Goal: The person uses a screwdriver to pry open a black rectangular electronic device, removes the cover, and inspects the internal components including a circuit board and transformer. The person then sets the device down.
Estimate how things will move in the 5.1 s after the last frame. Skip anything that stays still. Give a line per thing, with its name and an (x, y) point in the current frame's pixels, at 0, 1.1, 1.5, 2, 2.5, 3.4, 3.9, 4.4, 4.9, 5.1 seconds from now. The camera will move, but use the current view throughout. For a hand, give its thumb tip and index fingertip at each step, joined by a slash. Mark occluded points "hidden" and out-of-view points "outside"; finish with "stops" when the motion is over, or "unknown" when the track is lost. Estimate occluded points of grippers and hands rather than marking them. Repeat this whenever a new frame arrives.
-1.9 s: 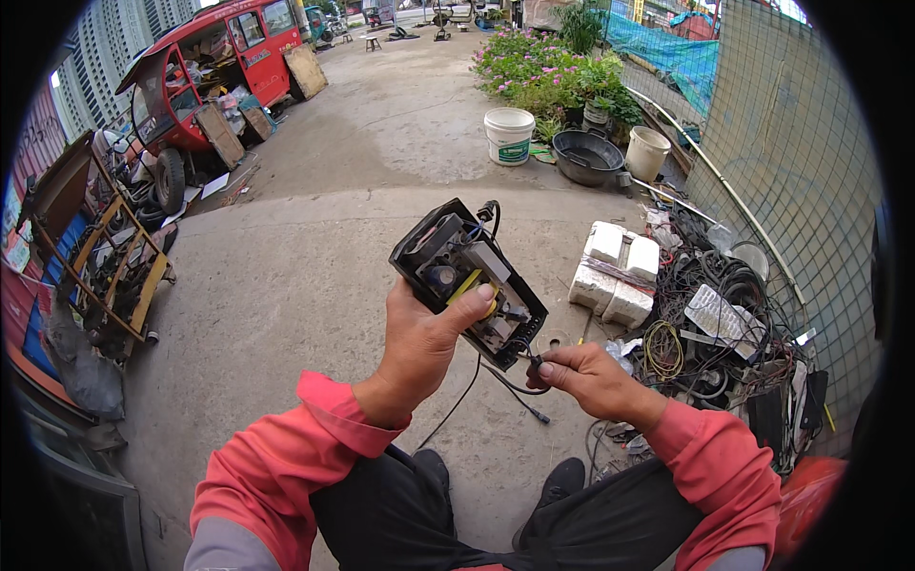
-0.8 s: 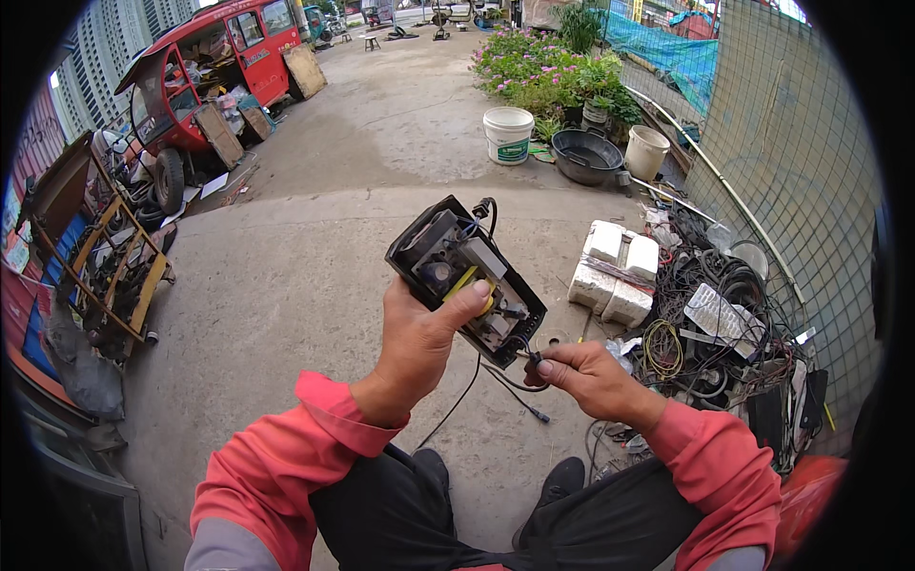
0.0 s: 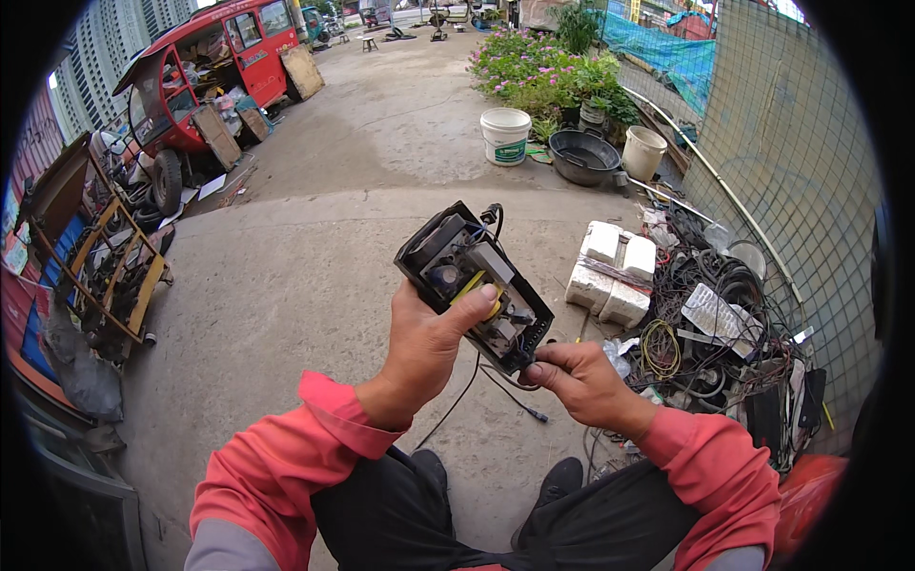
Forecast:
open black charger with circuit board and cords: (473, 287) (484, 287) (475, 283) (552, 293) (751, 261) (420, 1) (434, 240) (441, 364) (453, 422) (455, 422)
left hand: (491, 288)/(473, 263) (466, 275)/(458, 257) (439, 263)/(450, 255) (425, 263)/(469, 236) (424, 97)/(542, 104) (240, 26)/outside (388, 197)/(432, 199) (432, 351)/(440, 347) (448, 419)/(451, 410) (449, 421)/(450, 413)
right hand: (528, 371)/(522, 372) (509, 373)/(515, 378) (512, 399)/(514, 394) (508, 391)/(528, 338) (480, 360)/(503, 299) (556, 288)/(562, 311) (589, 292)/(593, 287) (583, 386)/(580, 380) (585, 435)/(580, 426) (586, 434)/(579, 422)

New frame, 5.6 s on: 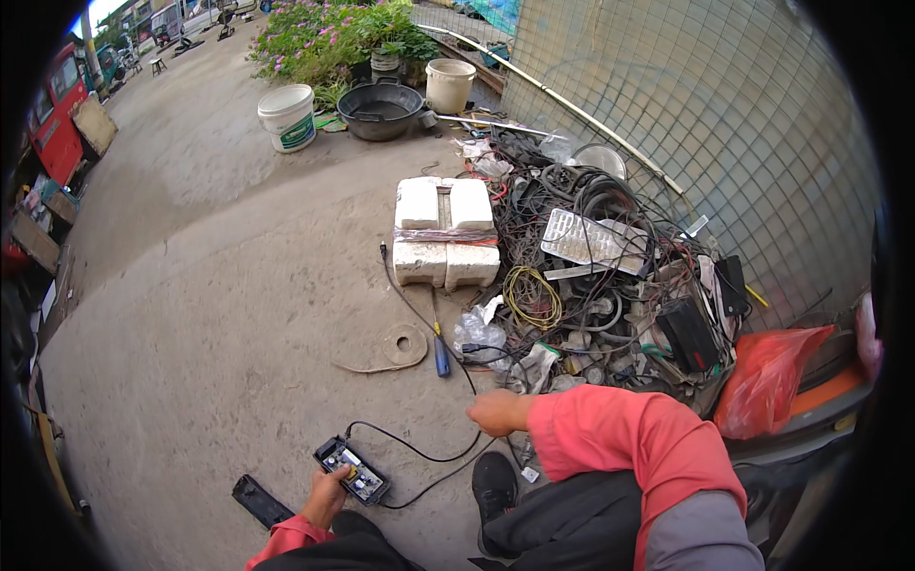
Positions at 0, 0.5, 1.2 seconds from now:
open black charger with circuit board and cords: (352, 470) (350, 470) (365, 494)
left hand: (349, 466)/(343, 456) (342, 466)/(341, 469) (257, 446)/(245, 447)
right hand: (486, 422)/(485, 421) (473, 426)/(474, 423) (437, 436)/(433, 435)

